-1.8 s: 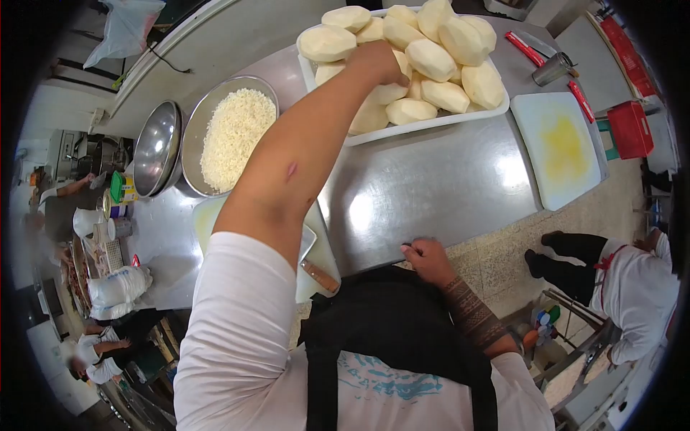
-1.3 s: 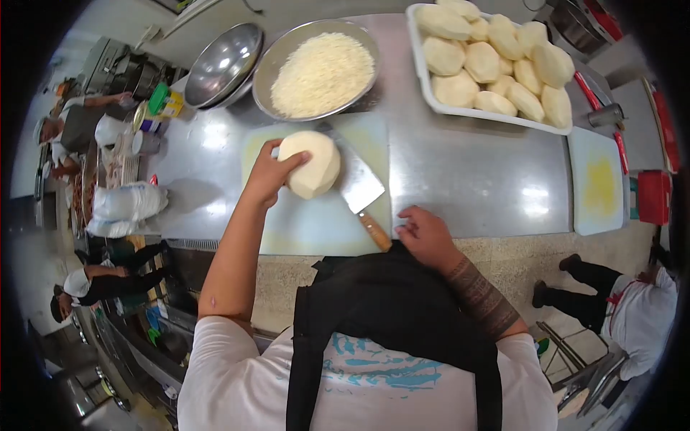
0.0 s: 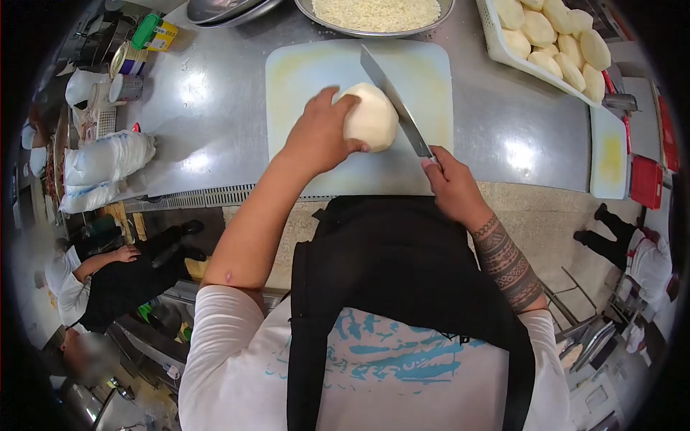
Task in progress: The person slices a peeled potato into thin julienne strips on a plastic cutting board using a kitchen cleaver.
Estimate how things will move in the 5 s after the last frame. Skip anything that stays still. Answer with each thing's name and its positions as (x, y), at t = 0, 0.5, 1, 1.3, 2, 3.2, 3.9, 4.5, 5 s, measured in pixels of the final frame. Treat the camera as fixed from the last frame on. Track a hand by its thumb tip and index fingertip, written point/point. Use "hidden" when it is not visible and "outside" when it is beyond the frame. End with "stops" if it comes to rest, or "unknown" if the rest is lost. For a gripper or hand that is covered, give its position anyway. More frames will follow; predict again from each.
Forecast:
large peeled potato: (368, 117) (373, 119) (393, 134) (369, 128) (374, 128) (383, 123) (379, 127) (416, 125) (416, 125)
cleaver with wooden handle: (401, 111) (405, 113) (410, 110) (408, 116) (401, 123) (397, 112) (389, 122) (414, 123) (429, 119)
pale blue plastic cutting board: (360, 116) (360, 116) (360, 116) (360, 116) (360, 116) (360, 116) (360, 116) (376, 115) (389, 114)
left hand: (359, 146)/(359, 94) (375, 141)/(367, 86) (393, 163)/(375, 121) (366, 162)/(369, 126) (362, 152)/(377, 106) (363, 153)/(369, 106) (359, 136)/(342, 91) (303, 130)/(280, 128) (302, 109)/(276, 102)
right hand: (425, 162)/(427, 154) (430, 164)/(431, 153) (432, 161)/(433, 149) (431, 164)/(433, 154) (422, 172)/(424, 163) (420, 172)/(427, 170) (412, 171)/(418, 170) (434, 174)/(440, 173) (450, 171)/(454, 171)

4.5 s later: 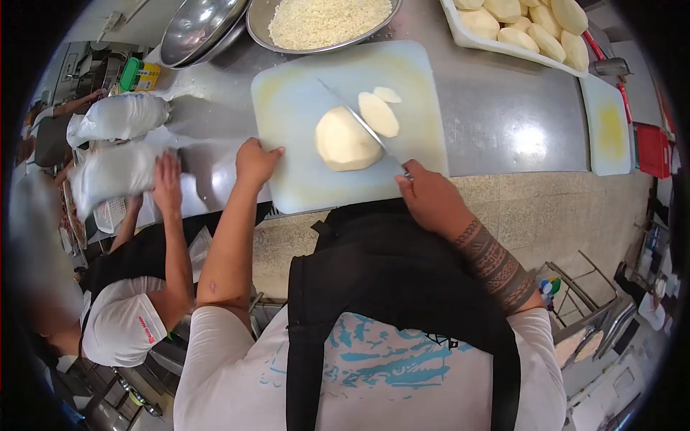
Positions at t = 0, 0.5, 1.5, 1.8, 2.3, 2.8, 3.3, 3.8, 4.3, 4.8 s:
cleaver with wooden handle: (369, 131) (387, 124) (368, 125) (366, 125) (356, 123) (359, 131) (348, 128) (350, 134) stops
left hand: (280, 151)/(261, 151) (275, 132)/(252, 128) (354, 164)/(346, 117) (351, 162)/(341, 117) (352, 165)/(339, 122) (351, 163)/(337, 124) (352, 164)/(335, 126) (352, 163)/(332, 129) stops
right hand: (401, 178)/(410, 175) (418, 173)/(425, 171) (403, 172)/(411, 167) (399, 171)/(407, 168) (393, 177)/(402, 173) (392, 172)/(402, 170) (385, 180)/(396, 177) stops

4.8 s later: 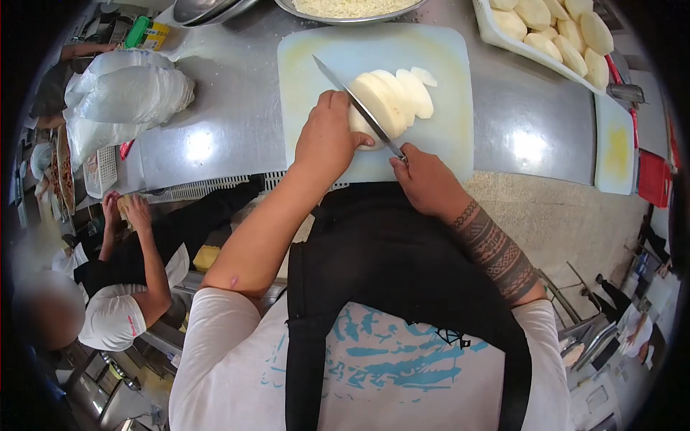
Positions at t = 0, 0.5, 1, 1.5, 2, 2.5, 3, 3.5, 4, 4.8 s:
cleaver with wooden handle: (363, 112) (375, 110) (383, 111) (377, 107) (371, 111) (370, 109) (369, 114) (364, 112) (365, 118) (353, 113)
left hand: (366, 142)/(345, 105) (366, 125)/(343, 110) (360, 137)/(345, 101) (360, 133)/(357, 101) (357, 135)/(354, 103) (358, 132)/(353, 101) (357, 132)/(349, 104) (357, 135)/(346, 106) (357, 131)/(342, 103) (357, 136)/(341, 107)
right hand: (395, 161)/(406, 162) (401, 159)/(410, 158) (408, 162)/(415, 159) (405, 166)/(414, 162) (398, 164)/(409, 164) (397, 167)/(409, 167) (397, 163)/(408, 165) (394, 169)/(407, 173) (394, 164)/(406, 166) (386, 173)/(401, 175)

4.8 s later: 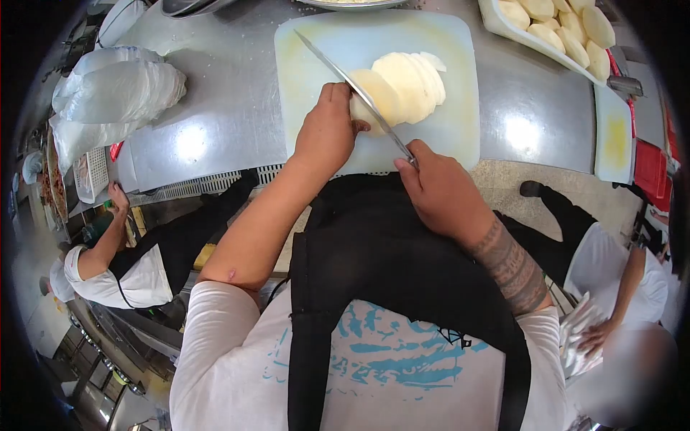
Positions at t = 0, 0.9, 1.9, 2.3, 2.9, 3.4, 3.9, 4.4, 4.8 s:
cleaver with wooden handle: (363, 100) (359, 107) (356, 108) (355, 111) (346, 107) (353, 109) (352, 115) (388, 88) (465, 89)
left hand: (364, 125)/(346, 95) (360, 128)/(343, 100) (353, 127)/(341, 104) (351, 124)/(339, 105) (352, 128)/(336, 110) (351, 126)/(341, 112) (349, 126)/(342, 118) (343, 124)/(331, 113) (356, 97)/(363, 62)
right hand: (401, 164)/(415, 165) (392, 161)/(405, 161) (391, 167)/(405, 167) (388, 162)/(402, 162) (386, 171)/(400, 171) (386, 169)/(400, 171) (381, 164)/(394, 165) (418, 167)/(435, 173) (479, 154)/(490, 154)

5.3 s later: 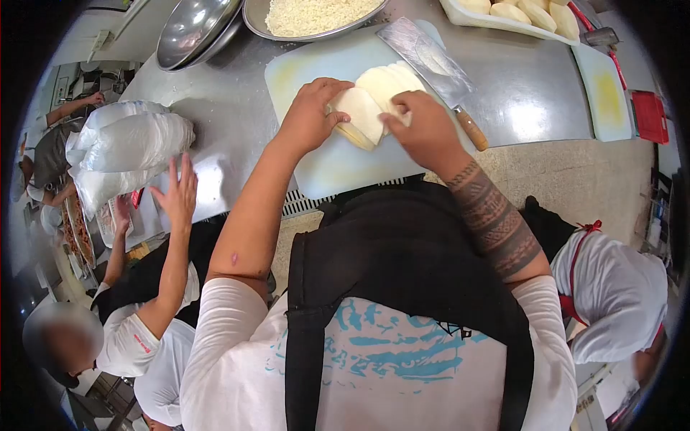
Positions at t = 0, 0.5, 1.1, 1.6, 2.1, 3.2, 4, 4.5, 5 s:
large peeled potato: (377, 103) (376, 100) (379, 101) (385, 100) (391, 98) (386, 98) stops
left hand: (347, 117)/(350, 86) (350, 122)/(340, 84) (389, 144)/(360, 83) (391, 136)/(374, 91) (393, 131)/(381, 90) (390, 132)/(370, 104) (393, 125)/(375, 81) (393, 128)/(376, 85) (395, 127)/(372, 80)
right hand: (389, 114)/(400, 101) (398, 105)/(410, 105) (392, 112)/(391, 100) (412, 135)/(406, 112) (435, 113)/(432, 91) (417, 84)/(411, 80) (388, 104)/(400, 95) (391, 95)/(403, 95) (386, 96)/(399, 92)

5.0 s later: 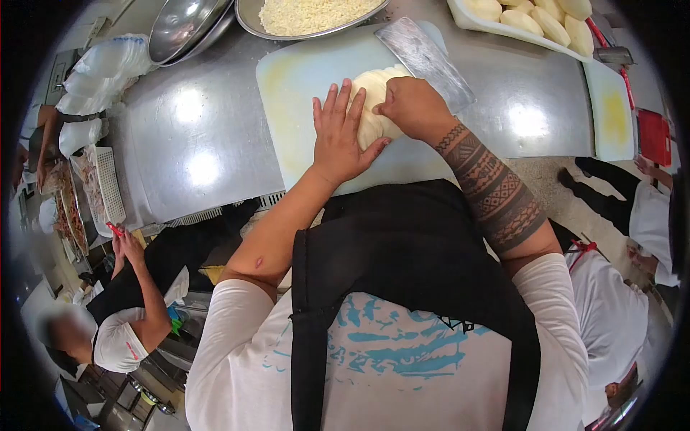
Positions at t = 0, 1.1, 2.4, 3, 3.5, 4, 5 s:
large peeled potato: (377, 107) (378, 111) (367, 121) (389, 101) (386, 103) (373, 106) (373, 111)
cleaver with wooden handle: (433, 71) (466, 105) (432, 108) (445, 94) (438, 91) (439, 84) (429, 88)
left hand: (387, 140)/(366, 91) (432, 106)/(422, 86) (358, 120)/(340, 78) (387, 129)/(364, 86) (380, 143)/(364, 89) (428, 95)/(410, 65) (401, 91)/(406, 76)
right hand: (380, 106)/(394, 102) (467, 157)/(466, 155) (451, 171)/(454, 157) (480, 148)/(475, 135) (471, 149)/(468, 135) (463, 140)/(464, 131) (459, 141)/(461, 133)

